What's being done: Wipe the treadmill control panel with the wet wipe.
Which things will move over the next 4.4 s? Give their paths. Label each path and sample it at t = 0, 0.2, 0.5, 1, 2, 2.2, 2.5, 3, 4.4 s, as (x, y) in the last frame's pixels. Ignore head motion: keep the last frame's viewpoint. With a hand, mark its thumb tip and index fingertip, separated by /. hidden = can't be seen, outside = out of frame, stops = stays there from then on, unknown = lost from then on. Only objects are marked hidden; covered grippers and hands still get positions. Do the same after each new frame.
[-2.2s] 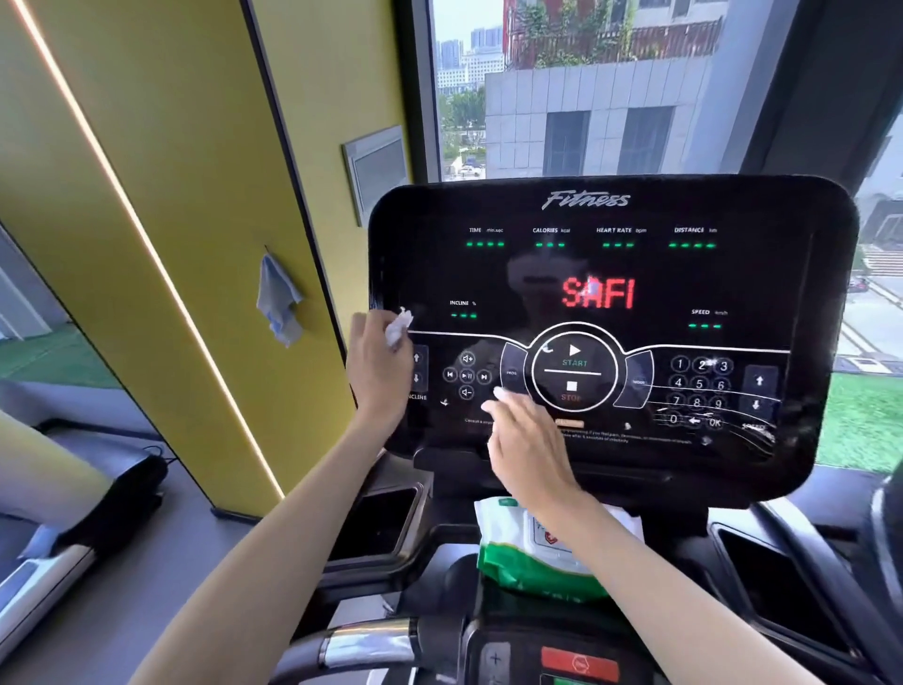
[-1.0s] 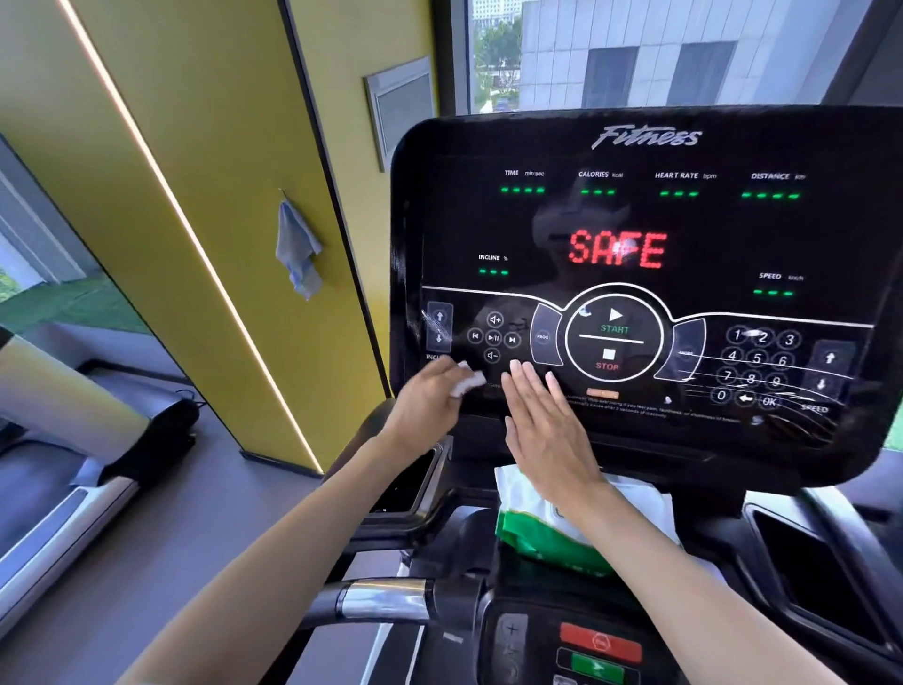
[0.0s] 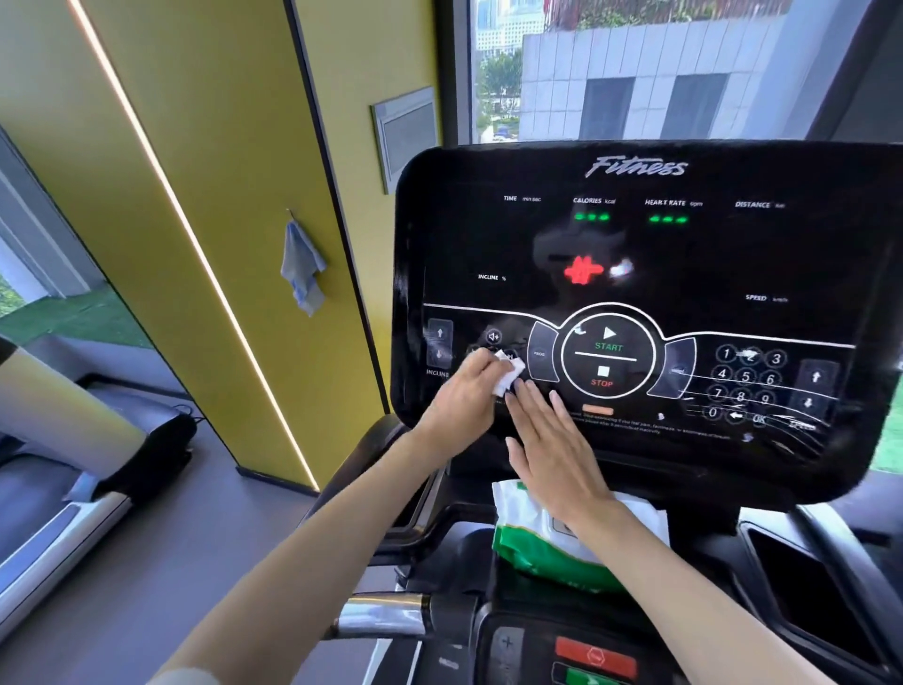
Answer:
white wet wipe: (508, 373) (444, 304) (482, 314) (525, 349) (494, 369) (510, 393) (538, 406) (572, 406) (611, 404)
left hand: (477, 384)/(506, 361) (432, 331)/(442, 306) (458, 332)/(480, 309) (491, 356)/(530, 345) (469, 394)/(496, 369) (484, 405)/(517, 388) (514, 425)/(536, 407) (550, 425)/(562, 408) (595, 434)/(605, 412)
right hand: (514, 434)/(518, 392) (542, 442)/(542, 401) (541, 442)/(544, 403) (543, 443)/(544, 403) (564, 451)/(564, 410) (563, 449)/(565, 410) (565, 452)/(565, 411) (620, 465)/(619, 424) (723, 503)/(705, 457)

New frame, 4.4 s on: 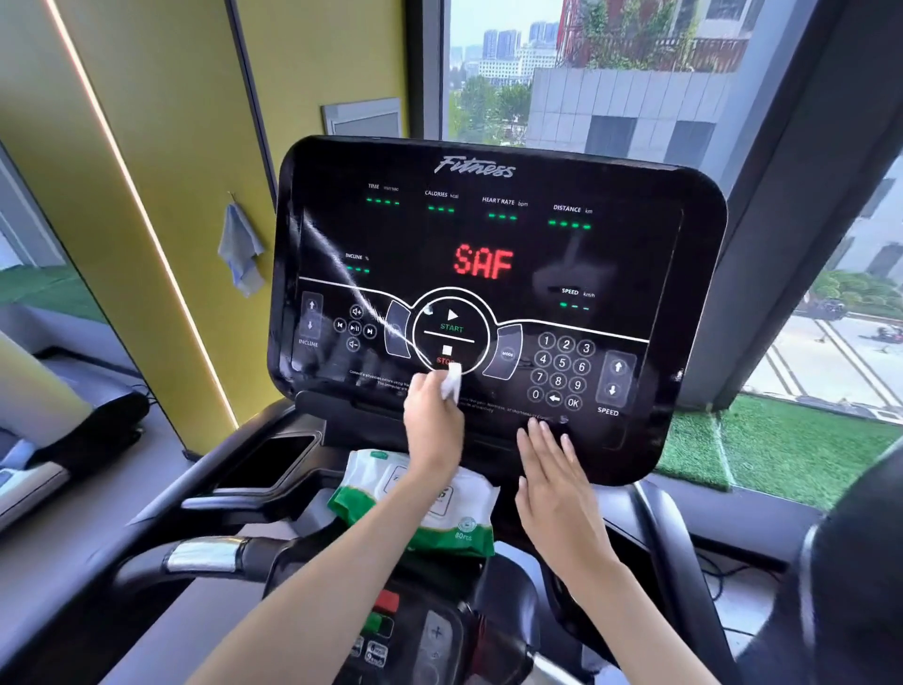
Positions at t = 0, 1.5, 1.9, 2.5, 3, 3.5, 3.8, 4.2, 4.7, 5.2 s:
white wet wipe: (451, 381) (553, 386) (582, 439) (599, 449) (611, 381) (637, 409) (607, 329) (559, 306) (544, 368) (517, 395)
left hand: (433, 406)/(447, 389) (520, 409)/(554, 395) (551, 437)/(579, 440) (547, 450)/(589, 452) (567, 402)/(604, 397) (599, 408)/(630, 410) (561, 354)/(608, 335) (523, 330)/(560, 316) (504, 375)/(543, 372) (477, 396)/(509, 396)
right hand: (529, 475)/(530, 436) (594, 513)/(588, 458) (591, 518)/(588, 458) (626, 497)/(611, 499) (629, 509)/(617, 500) (616, 494)/(609, 489) (611, 490)/(604, 483) (592, 483)/(586, 425) (570, 495)/(554, 430) (542, 486)/(537, 428)

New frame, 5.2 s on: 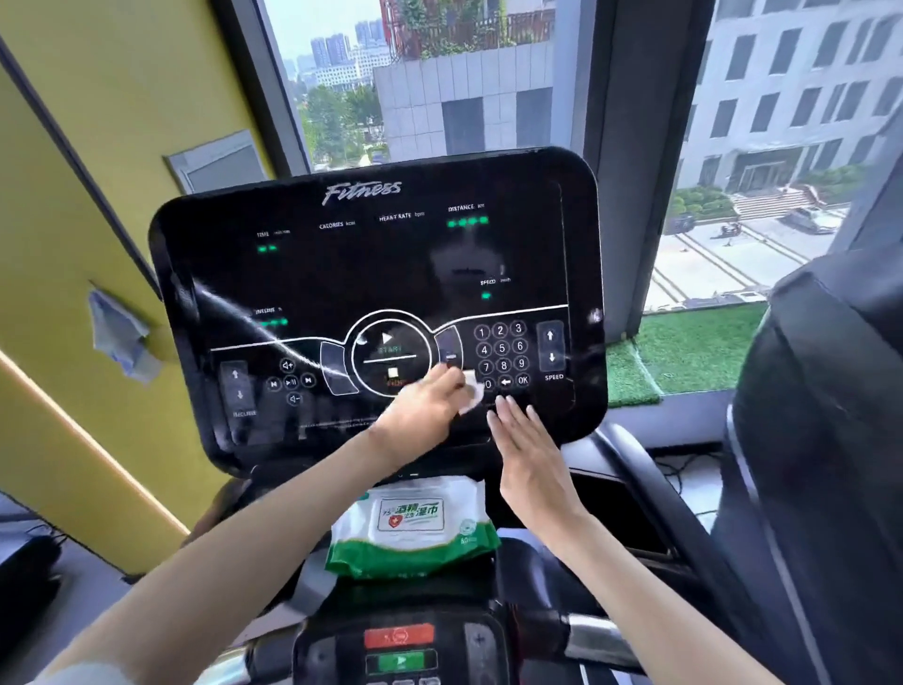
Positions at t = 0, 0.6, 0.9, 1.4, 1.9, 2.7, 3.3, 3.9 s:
white wet wipe: (471, 391) (452, 373) (449, 376) (434, 411) (409, 395) (342, 330) (337, 334) (327, 400)
left hand: (436, 406)/(465, 395) (417, 389)/(444, 382) (416, 389)/(441, 382) (406, 411)/(427, 410) (378, 403)/(404, 398) (320, 353)/(346, 339) (305, 359)/(337, 339) (323, 409)/(324, 370)
right hand: (521, 465)/(499, 415) (507, 463)/(492, 410) (495, 461)/(481, 410) (477, 457)/(465, 412) (440, 449)/(430, 400) (439, 448)/(432, 405) (434, 441)/(431, 405) (363, 405)/(360, 371)

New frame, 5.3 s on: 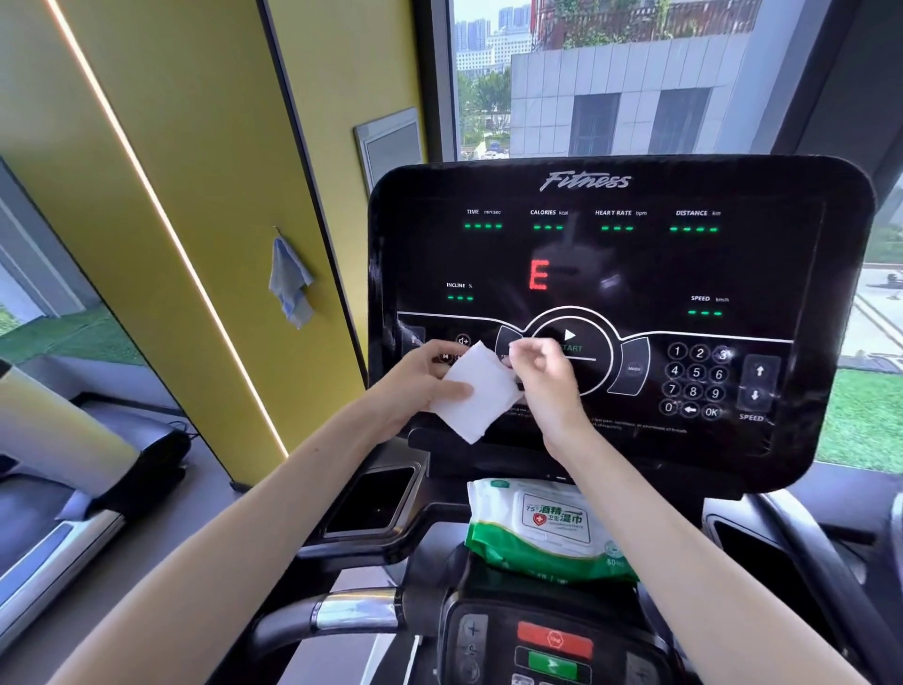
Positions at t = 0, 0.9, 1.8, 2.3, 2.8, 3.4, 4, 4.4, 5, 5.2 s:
white wet wipe: (476, 391) (452, 341) (509, 292) (496, 323) (523, 384) (503, 404) (445, 360) (528, 419) (449, 397) (471, 404)
left hand: (472, 393)/(470, 355) (452, 338)/(445, 338) (494, 314)/(507, 303) (480, 340)/(491, 333) (501, 397)/(514, 388) (480, 412)/(494, 405) (436, 371)/(437, 373) (499, 431)/(519, 423) (425, 412)/(442, 400) (450, 408)/(467, 401)
right hand: (511, 349)/(510, 349) (521, 379)/(521, 373) (584, 433)/(596, 396) (588, 432)/(601, 400) (583, 435)/(598, 400) (568, 439)/(583, 398) (566, 439)/(582, 398) (576, 433)/(591, 393) (601, 454)/(604, 411) (572, 449)/(569, 408)

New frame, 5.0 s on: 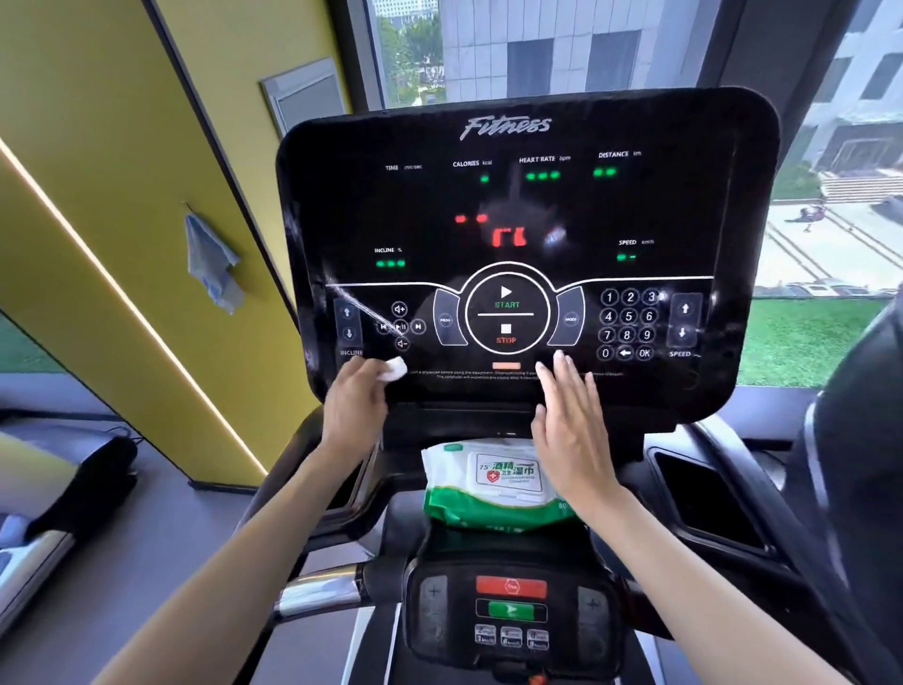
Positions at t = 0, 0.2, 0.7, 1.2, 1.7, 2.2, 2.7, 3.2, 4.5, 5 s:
white wet wipe: (392, 369) (416, 373) (359, 383) (387, 389) (463, 391) (599, 390) (651, 233) (700, 314) (706, 226) (689, 259)
left hand: (368, 387)/(385, 372) (394, 379)/(410, 370) (326, 412)/(355, 385) (359, 400)/(384, 387) (432, 406)/(460, 394) (561, 401)/(591, 396) (615, 247)/(641, 238) (659, 311)/(684, 311) (749, 243)/(698, 257) (717, 286)/(686, 291)
right hand: (546, 406)/(546, 364) (518, 405)/(512, 365) (472, 411)/(464, 382) (469, 410)/(460, 383) (522, 400)/(514, 375) (642, 403)/(634, 380) (693, 412)/(678, 391) (680, 425)/(678, 395) (701, 390)/(690, 371) (694, 388)/(687, 369)

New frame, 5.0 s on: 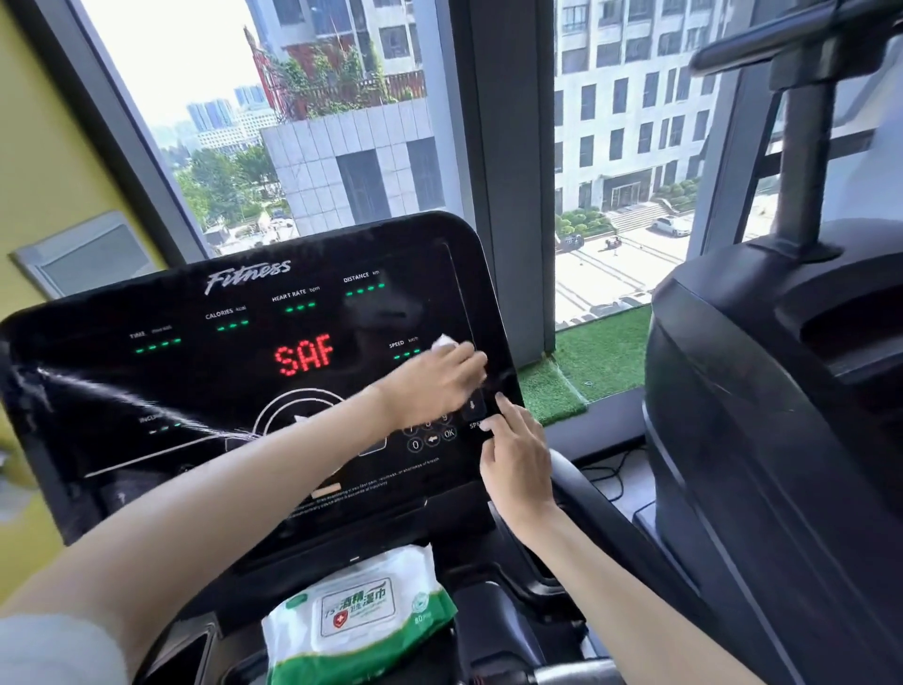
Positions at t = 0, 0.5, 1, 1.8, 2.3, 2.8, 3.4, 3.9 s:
white wet wipe: (447, 346) (440, 325) (435, 291) (318, 294) (2, 399) (273, 383) (347, 378) (331, 380)
left hand: (471, 365)/(459, 371) (462, 351)/(456, 360) (457, 307)/(457, 317) (282, 332)/(298, 298) outside/(28, 398) (249, 394)/(266, 376) (322, 395)/(337, 371) (323, 402)/(332, 382)
right hand: (497, 451)/(484, 437) (500, 452)/(486, 444) (486, 433)/(476, 426) (367, 418)/(347, 394) (313, 439)/(285, 417) (343, 442)/(316, 409) (378, 444)/(352, 424) (411, 443)/(387, 431)

